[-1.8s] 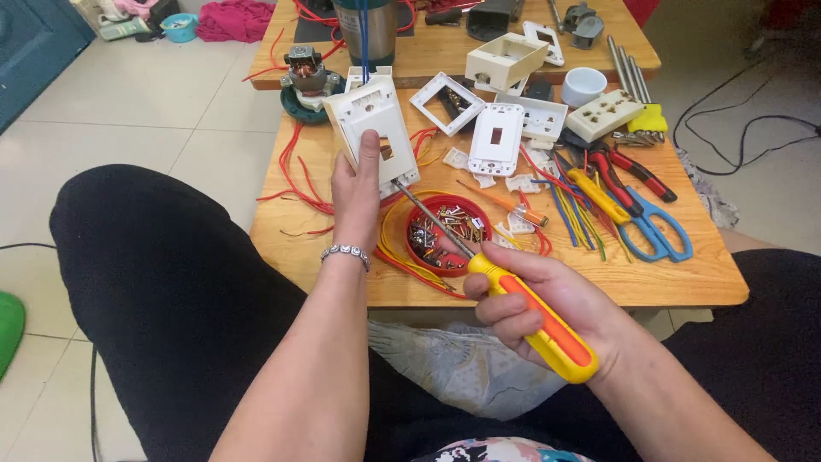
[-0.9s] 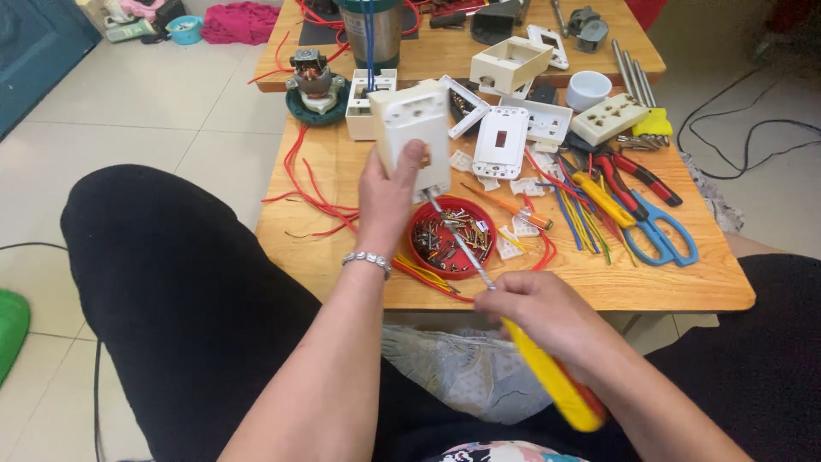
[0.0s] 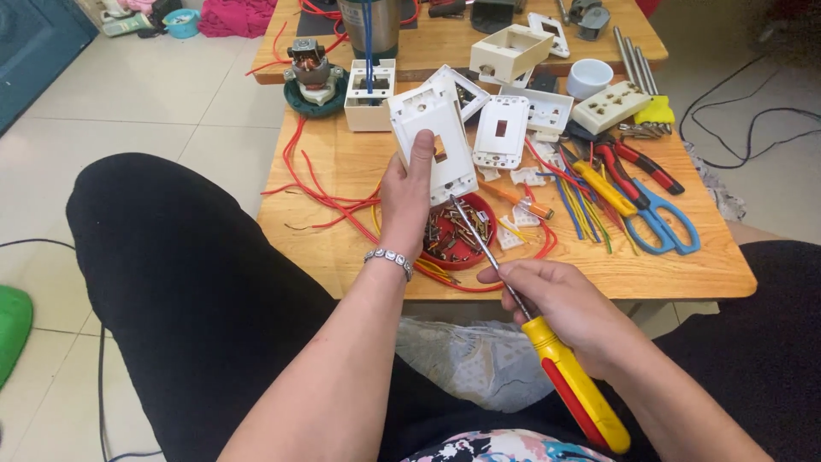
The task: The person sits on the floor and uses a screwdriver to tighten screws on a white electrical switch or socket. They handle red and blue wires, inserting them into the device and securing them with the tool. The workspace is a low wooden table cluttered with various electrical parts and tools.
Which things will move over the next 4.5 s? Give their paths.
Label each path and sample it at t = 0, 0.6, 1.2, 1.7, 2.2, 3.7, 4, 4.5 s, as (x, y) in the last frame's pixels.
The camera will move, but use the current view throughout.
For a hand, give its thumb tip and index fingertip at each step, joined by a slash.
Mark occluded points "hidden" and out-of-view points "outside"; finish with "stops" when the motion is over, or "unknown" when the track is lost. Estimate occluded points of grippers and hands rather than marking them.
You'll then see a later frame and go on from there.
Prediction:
cream electrical box: (402, 132) (410, 134) (439, 137) (447, 141) (445, 142) (457, 144) (449, 140) (445, 141)
white switch faceplate: (435, 142) (442, 146) (470, 158) (478, 164) (480, 163) (490, 165) (482, 161) (477, 163)
left hand: (427, 137)/(435, 163) (449, 126)/(428, 145) (480, 154)/(450, 156) (482, 167)/(459, 160) (478, 165)/(463, 159) (497, 162)/(465, 167) (486, 153)/(462, 167) (483, 151)/(460, 164)
right hand: (507, 270)/(480, 285) (507, 264)/(485, 278) (509, 279)/(501, 292) (512, 267)/(490, 284) (499, 266)/(490, 278) (493, 276)/(500, 280) (499, 256)/(486, 269) (493, 247)/(484, 261)

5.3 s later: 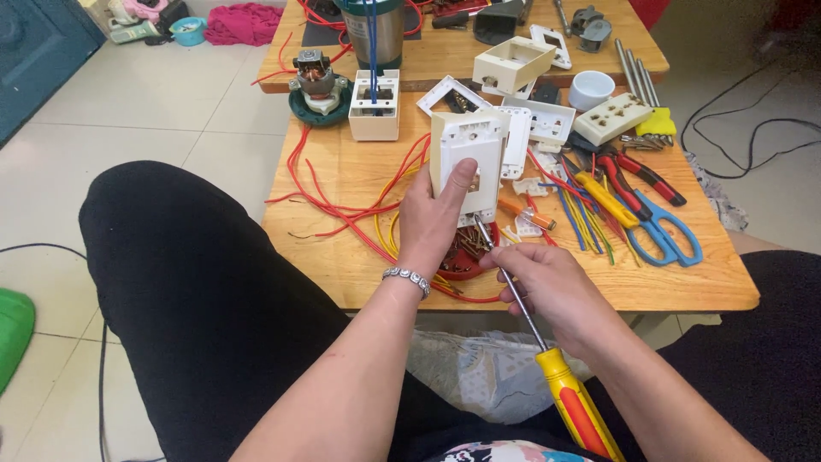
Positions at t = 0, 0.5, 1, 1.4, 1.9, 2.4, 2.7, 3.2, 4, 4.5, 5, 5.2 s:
white switch faceplate: (471, 172) (476, 174) (489, 172) stops
left hand: (476, 154)/(456, 168) (483, 161)/(462, 176) (495, 167)/(467, 177) stops
right hand: (494, 253)/(486, 269) (493, 255)/(485, 271) (496, 251)/(487, 264) (487, 252)/(488, 267) (489, 243)/(478, 258) (481, 251)/(482, 260) (487, 243)/(478, 258) (481, 252)/(485, 257) (479, 248)/(487, 255) (486, 227)/(474, 248) (486, 233)/(477, 250) (479, 235)/(484, 247)

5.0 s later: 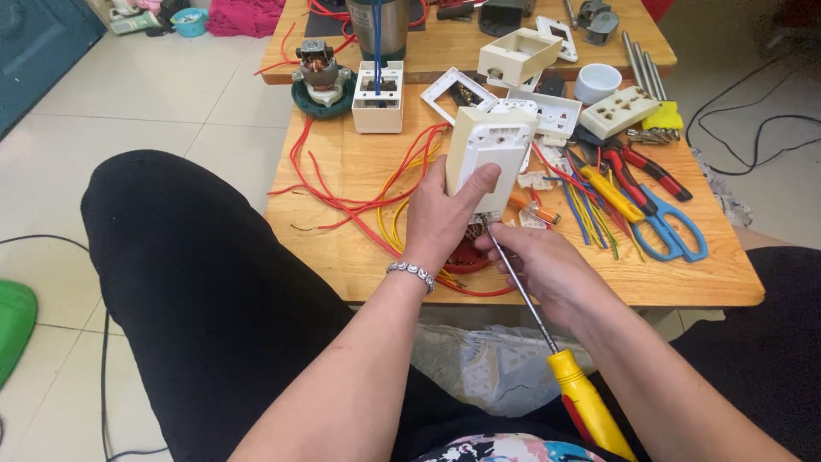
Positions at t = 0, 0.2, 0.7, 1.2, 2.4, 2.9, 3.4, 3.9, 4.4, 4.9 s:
yellow and red screwdriver: (564, 364) (569, 363) (577, 365) (578, 355) (563, 356) (562, 359) (563, 360) (565, 368) stops
cream electrical box: (459, 148) (457, 146) (451, 144) (466, 147) (457, 142) (463, 141) (478, 144) stops
left hand: (503, 168)/(471, 179) (502, 163)/(472, 175) (497, 157)/(464, 168) (514, 173)/(474, 166) (509, 175)/(466, 160) (511, 178)/(471, 160) (518, 196)/(476, 169) (523, 200)/(479, 175) (518, 197)/(476, 172) (517, 195)/(477, 167)
right hand: (490, 228)/(481, 245) (483, 231)/(488, 243) (486, 230)/(493, 238) (491, 217)/(497, 224) (492, 223)/(496, 212) (489, 227)/(494, 213) (491, 227)/(480, 230) (486, 226)/(477, 235) (483, 225)/(486, 231) (478, 222)/(487, 228)

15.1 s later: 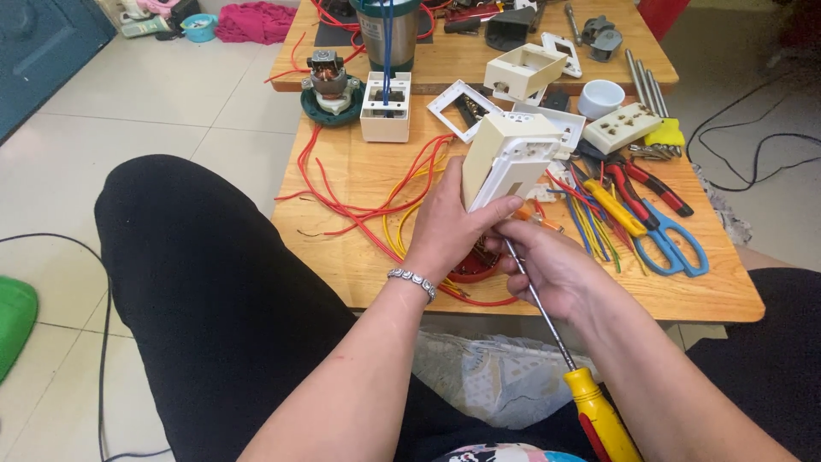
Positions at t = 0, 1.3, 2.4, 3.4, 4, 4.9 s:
cream electrical box: (484, 153) (477, 148) (472, 148) (469, 147) (381, 140) (447, 145)
white switch faceplate: (516, 177) (509, 171) (505, 168) (502, 168) (424, 145) (498, 171)
left hand: (524, 201)/(481, 174) (521, 194)/(476, 168) (518, 190)/(474, 170) (516, 180)/(470, 168) (427, 144)/(423, 162) (473, 151)/(448, 164)
right hand: (492, 222)/(490, 230) (487, 222)/(496, 227) (496, 210)/(484, 226) (485, 225)/(495, 231) (503, 232)/(506, 238) (515, 206)/(516, 204)

